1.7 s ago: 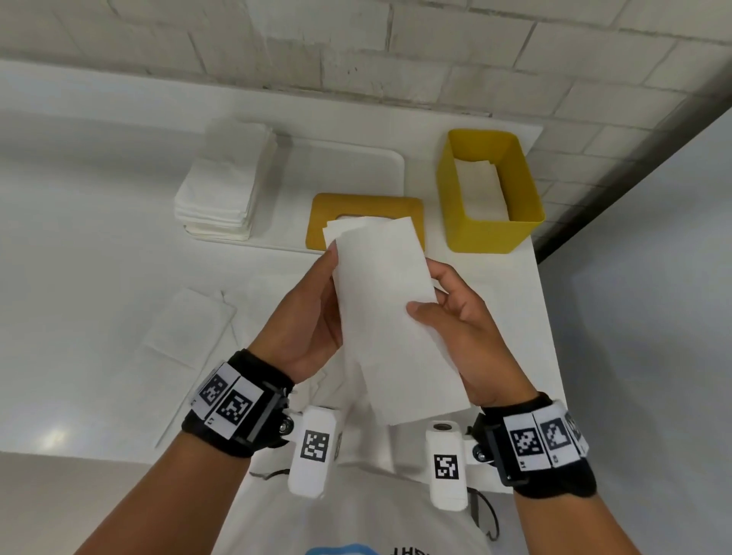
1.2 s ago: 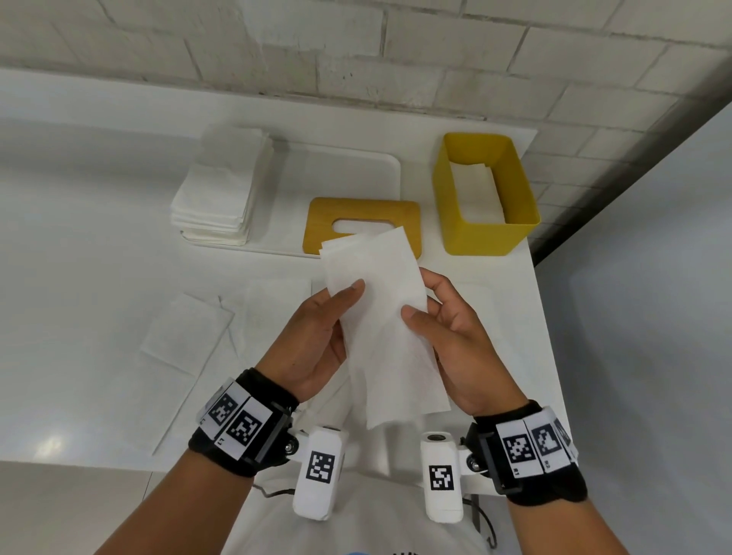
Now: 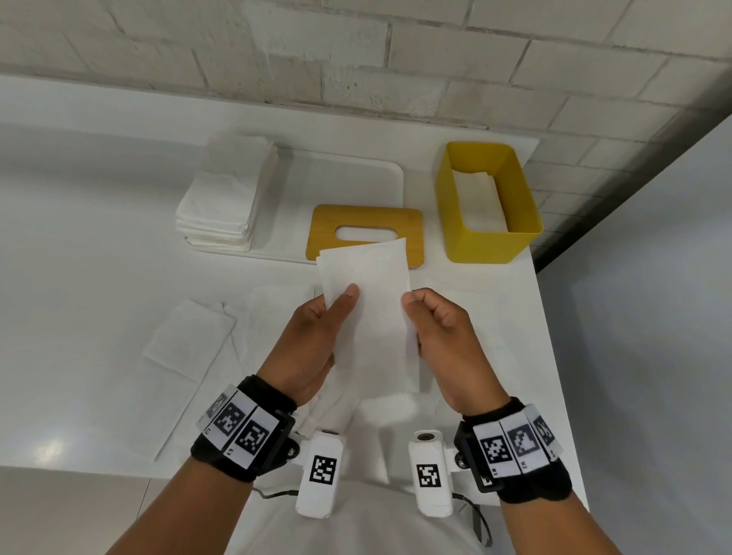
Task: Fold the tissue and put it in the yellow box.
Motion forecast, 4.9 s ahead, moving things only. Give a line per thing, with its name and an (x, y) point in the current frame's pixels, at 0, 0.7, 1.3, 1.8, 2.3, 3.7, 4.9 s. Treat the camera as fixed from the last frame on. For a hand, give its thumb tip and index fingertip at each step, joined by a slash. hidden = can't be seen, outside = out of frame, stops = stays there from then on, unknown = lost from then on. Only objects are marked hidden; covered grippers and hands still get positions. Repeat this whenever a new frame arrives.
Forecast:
white tissue bundle: (371, 315) (305, 322) (349, 314) (345, 307) (346, 311) (367, 314) (405, 307)
left hand: (351, 289)/(372, 289) (291, 296)/(310, 303) (302, 285)/(321, 288) (299, 258)/(345, 258) (328, 283)/(351, 283) (316, 311)/(321, 300) (371, 301)/(378, 278)
right hand: (404, 296)/(399, 318) (404, 342)/(419, 311) (402, 308)/(420, 238) (367, 312)/(376, 236) (363, 326)/(368, 246) (420, 309)/(417, 302) (419, 317)/(416, 310)

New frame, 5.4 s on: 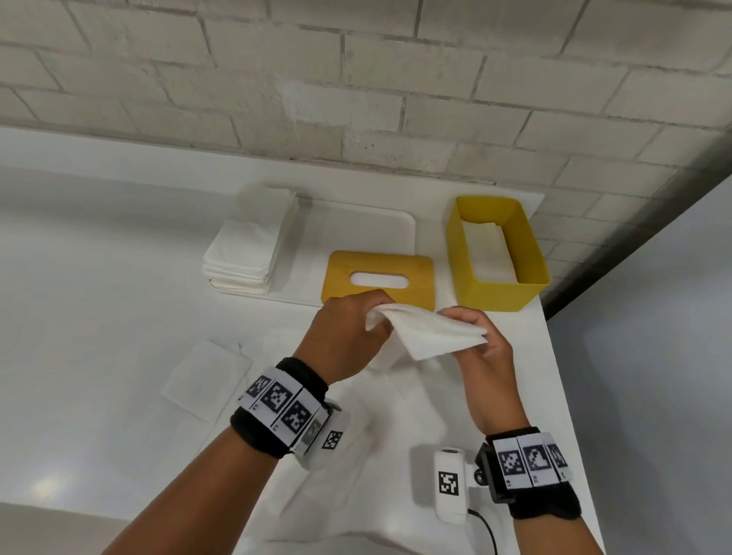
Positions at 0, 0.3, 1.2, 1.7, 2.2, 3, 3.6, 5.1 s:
white tissue bundle: (426, 332) (417, 294) (416, 317) (385, 308) (441, 292) (501, 237) (488, 249) (488, 249)
left hand: (393, 318)/(397, 313) (387, 304)/(391, 304) (398, 325)/(403, 320) (377, 315)/(382, 316) (358, 328)/(366, 313) (322, 359)/(333, 352) (319, 361)/(332, 354) (296, 408)/(308, 402)
right hand: (442, 336)/(442, 317) (437, 303)/(438, 291) (425, 330)/(423, 317) (423, 357)/(419, 347) (479, 336)/(476, 320) (506, 257)/(510, 243) (520, 278)/(524, 269) (386, 376)/(384, 375)

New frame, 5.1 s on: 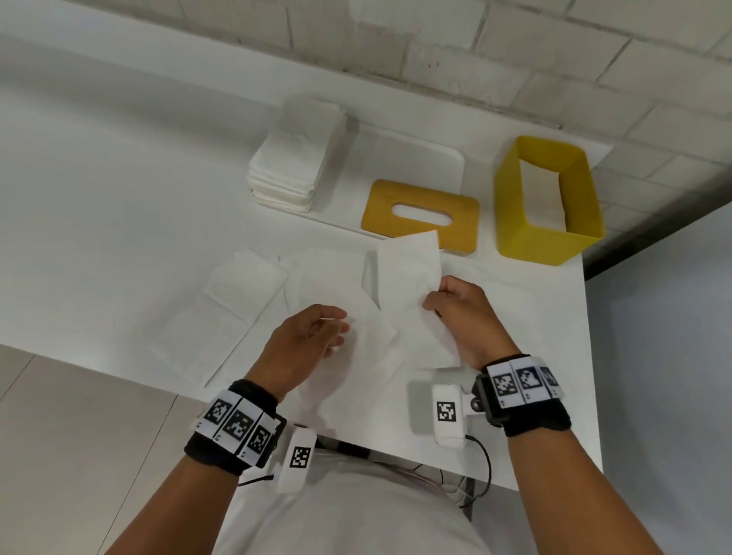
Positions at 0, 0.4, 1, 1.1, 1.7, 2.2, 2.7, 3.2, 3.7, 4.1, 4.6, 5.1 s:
white tissue bundle: (412, 298) (364, 309) (258, 302) (257, 302) (253, 299) (250, 296) (247, 287) (253, 286) (199, 290) (212, 290) (237, 282) (275, 269)
left hand: (335, 318)/(346, 315) (344, 285)/(360, 284) (253, 295)/(263, 292) (252, 295)/(259, 295) (238, 268)/(252, 269) (220, 256)/(241, 255) (202, 247)/(249, 241) (226, 258)/(256, 256) (175, 274)/(197, 276) (185, 275)/(206, 284) (215, 246)/(240, 257) (231, 222)/(274, 225)
right hand: (425, 302)/(423, 301) (377, 304)/(373, 299) (338, 286)/(363, 272) (330, 292)/(358, 268) (346, 219)/(340, 194) (283, 263)/(275, 238) (280, 260)/(273, 241) (281, 257)/(280, 239) (299, 309)/(320, 275) (302, 304)/(319, 283) (327, 226)/(320, 185) (295, 252)/(281, 244)

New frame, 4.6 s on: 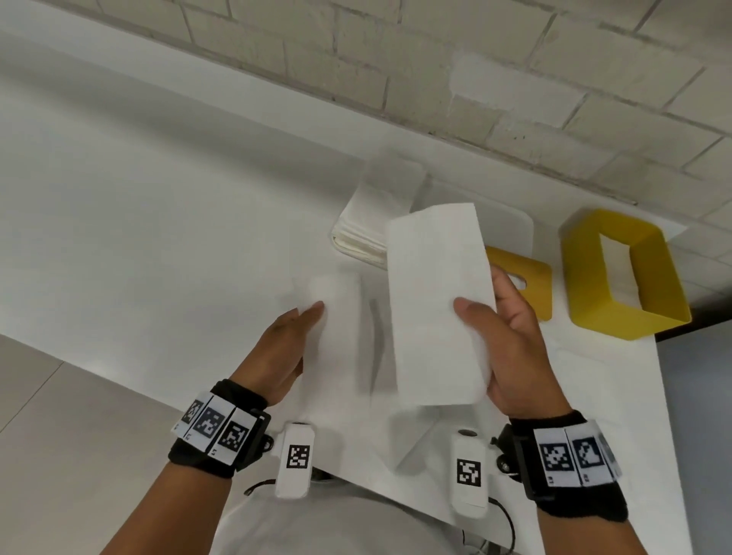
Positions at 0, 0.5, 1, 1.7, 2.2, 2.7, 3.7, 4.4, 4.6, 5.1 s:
white tissue bundle: (336, 338) (391, 337) (389, 344) (319, 334) (332, 337) (341, 338) (469, 327) (516, 336) (510, 338) (499, 352)
left hand: (322, 302)/(338, 311) (359, 289)/(390, 291) (376, 309)/(394, 309) (296, 313)/(309, 314) (314, 317)/(328, 322) (325, 315)/(339, 321) (458, 280)/(476, 282) (491, 335)/(478, 348) (487, 331)/(482, 332) (451, 340)/(455, 330)
right hand: (454, 303)/(455, 265) (412, 322)/(397, 311) (408, 335)/(397, 326) (408, 366)/(430, 335) (408, 358)/(430, 363) (457, 306)/(465, 282) (486, 332)/(504, 282) (516, 338)/(529, 287) (520, 341)/(525, 332) (540, 349)/(549, 343)

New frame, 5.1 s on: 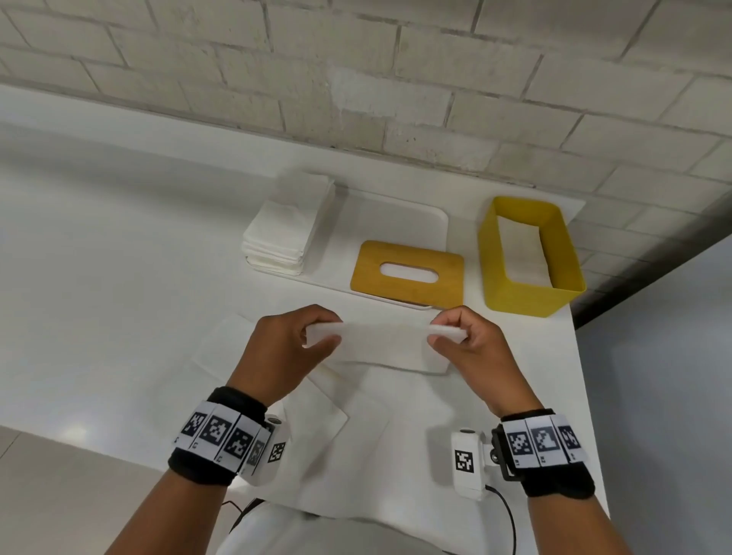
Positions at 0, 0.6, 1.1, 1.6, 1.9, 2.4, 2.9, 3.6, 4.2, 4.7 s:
white tissue bundle: (385, 344) (383, 337) (382, 339) (387, 342) (400, 327) (399, 291) (386, 308) stops
left hand: (337, 339)/(339, 328) (333, 340)/(338, 332) (337, 341)/(342, 332) (352, 344)/(357, 327) (374, 330)/(380, 321) (382, 312)/(385, 303) (386, 324)/(382, 309) (382, 324)/(381, 310) (383, 310)/(381, 299) (382, 310)/(378, 301)
right hand: (429, 336)/(434, 329) (424, 334)/(429, 318) (426, 343)/(422, 335) (421, 347)/(415, 339) (415, 329)/(410, 315) (406, 302)/(405, 288) (397, 321)/(398, 298) (398, 316)/(406, 290) (404, 316)/(402, 290) (398, 326)/(404, 294)

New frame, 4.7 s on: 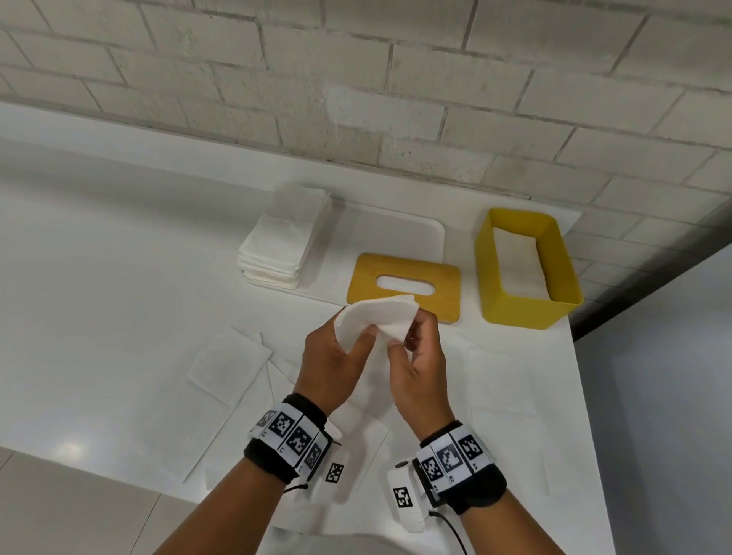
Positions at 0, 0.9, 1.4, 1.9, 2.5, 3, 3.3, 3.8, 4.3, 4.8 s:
white tissue bundle: (376, 319) (522, 271) (532, 254) (525, 263) (513, 265) stops
white tissue sheet: hidden (351, 436) (351, 436) (351, 436) (351, 436) (351, 436) (293, 393) (287, 401) (275, 369) (274, 374)
left hand: (376, 325)/(371, 316) (310, 338)/(320, 327) (289, 368)/(300, 359) (279, 383)/(291, 374) (250, 390)/(263, 381) (201, 385)/(212, 377) (203, 387)/(213, 381) (217, 399)/(231, 391) (222, 395)/(234, 389) (216, 330)/(280, 353)
right hand: (392, 341)/(398, 309) (534, 309)/(538, 292) (539, 272)/(542, 261) (552, 265)/(548, 263) (373, 360)/(366, 349) (293, 415)/(311, 382) (318, 387)/(324, 383) (307, 376)/(318, 369) (284, 372)/(294, 356) (275, 348)/(278, 302)

